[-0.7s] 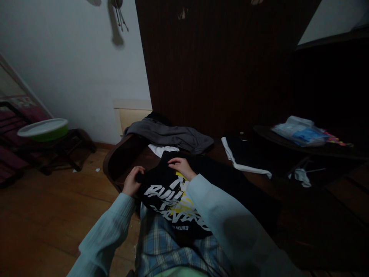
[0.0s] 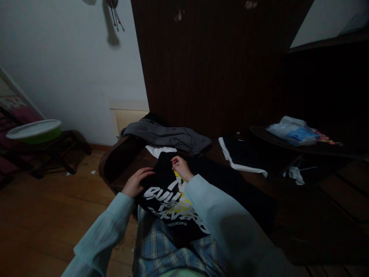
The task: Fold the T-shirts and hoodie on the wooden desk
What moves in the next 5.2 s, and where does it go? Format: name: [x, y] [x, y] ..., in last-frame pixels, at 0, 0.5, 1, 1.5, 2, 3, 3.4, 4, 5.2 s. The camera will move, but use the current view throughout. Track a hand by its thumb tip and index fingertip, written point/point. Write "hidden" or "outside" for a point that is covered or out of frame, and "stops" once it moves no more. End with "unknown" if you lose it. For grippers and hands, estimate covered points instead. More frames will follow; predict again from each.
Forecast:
left hand: [144, 184]/[155, 176] [151, 175]/[154, 173] [154, 190]/[154, 185] [151, 188]/[157, 185] [155, 185]/[161, 181] [148, 178]/[149, 173] [156, 184]/[162, 177] [168, 159]/[166, 156] [160, 153]/[156, 155]
right hand: [173, 166]/[171, 163] [167, 166]/[170, 161] [172, 166]/[174, 165] [171, 166]/[173, 166] [166, 183]/[170, 177] [175, 169]/[175, 171] [165, 160]/[168, 159] [173, 161]/[171, 159] [224, 166]/[223, 165]

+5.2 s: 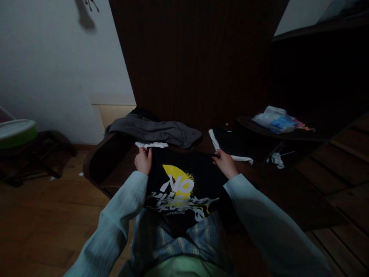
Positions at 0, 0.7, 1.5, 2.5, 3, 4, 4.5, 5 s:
black T-shirt with white and yellow print: [182, 191] [181, 181] [181, 180] [180, 180] [179, 180] [181, 187] stops
left hand: [150, 148]/[146, 150] [163, 157]/[160, 149] [165, 159]/[159, 150] [165, 159]/[159, 150] [165, 160]/[161, 151] [168, 167]/[161, 156] [159, 161]/[154, 153] [153, 166]/[145, 165]
right hand: [214, 156]/[213, 155] [206, 146]/[207, 135] [205, 140]/[205, 137] [200, 166]/[197, 165] [200, 177]/[197, 171] [187, 161]/[189, 152] [189, 160]/[189, 152] [165, 164]/[160, 166]

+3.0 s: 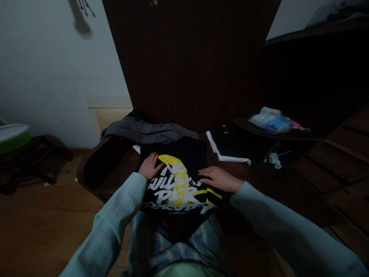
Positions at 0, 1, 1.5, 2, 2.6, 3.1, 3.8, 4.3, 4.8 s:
black T-shirt with white and yellow print: [178, 185] [179, 192] [180, 192] [177, 192] [175, 194] [177, 195] stops
left hand: [163, 164]/[158, 156] [165, 172]/[158, 161] [157, 166]/[151, 158] [150, 172]/[143, 170] [158, 173]/[161, 161] [151, 195]/[145, 193] [167, 205]/[170, 200] [177, 205]/[171, 205] [175, 186]/[169, 171]
right hand: [199, 181]/[195, 175] [185, 165]/[187, 156] [186, 164]/[187, 156] [162, 169]/[158, 172] [158, 158]/[158, 169] [162, 166]/[160, 166] [159, 167]/[162, 160] [166, 154]/[166, 155] [173, 151]/[171, 153]

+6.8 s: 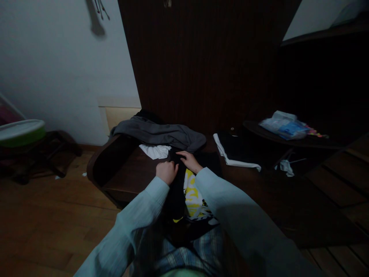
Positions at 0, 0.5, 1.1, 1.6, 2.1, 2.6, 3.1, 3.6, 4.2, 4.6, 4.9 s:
black T-shirt with white and yellow print: [189, 195] [188, 196] [188, 195] [188, 196] [188, 195] [188, 196] [198, 194] stops
left hand: [177, 166]/[172, 169] [170, 159]/[167, 155] [167, 158]/[168, 155] [178, 163]/[179, 158] [177, 165]/[178, 157] [180, 166]/[182, 162] [189, 163]/[182, 162] [188, 166]/[194, 160] [190, 169]/[199, 164] [194, 173]/[203, 170] [195, 172]/[205, 169]
right hand: [181, 159]/[174, 154] [180, 156]/[175, 152] [180, 159]/[175, 152] [181, 159]/[175, 155] [181, 159]/[174, 156] [181, 158]/[177, 152] [219, 168]/[223, 166] [218, 162]/[222, 163] [216, 164]/[220, 166] [213, 168]/[209, 165] [210, 165]/[202, 161]

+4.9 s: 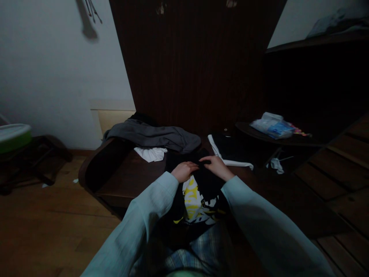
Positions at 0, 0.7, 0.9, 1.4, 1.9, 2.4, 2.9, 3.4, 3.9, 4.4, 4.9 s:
black T-shirt with white and yellow print: [193, 197] [192, 198] [192, 198] [196, 200] [192, 198] [188, 198] [187, 197] [186, 197] [186, 196] [188, 181] [189, 182]
left hand: [191, 174]/[200, 170] [194, 163]/[197, 157] [195, 165]/[197, 161] [193, 162]/[192, 155] [190, 161]/[188, 147] [188, 159]/[186, 146] [185, 173]/[186, 164] [174, 163]/[168, 158] [175, 160]/[173, 159] [177, 140]/[179, 135] [182, 154]/[185, 148]
right hand: [205, 165]/[198, 162] [192, 177]/[189, 159] [204, 183]/[205, 179] [219, 198]/[223, 200] [211, 241]/[193, 220] [195, 202]/[189, 191] [186, 171]/[189, 164] [193, 162]/[197, 154] [198, 163]/[203, 164] [201, 140]/[202, 137] [191, 145]/[197, 134]

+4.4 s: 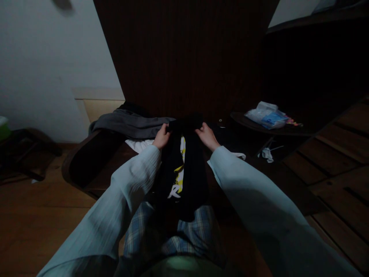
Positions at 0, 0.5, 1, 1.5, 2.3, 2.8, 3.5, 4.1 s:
black T-shirt with white and yellow print: [181, 173] [183, 174] [185, 175] [186, 168] stops
left hand: [170, 132]/[172, 127] [176, 146]/[178, 140] [182, 166]/[178, 156] [181, 152]/[178, 145] [179, 160]/[174, 150] [178, 153]/[172, 144] stops
right hand: [195, 131]/[195, 128] [185, 136]/[191, 125] [188, 169]/[192, 158] [188, 153]/[190, 145] [190, 169]/[191, 156] [190, 164]/[189, 153] [208, 200]/[199, 192] [208, 173]/[207, 174]

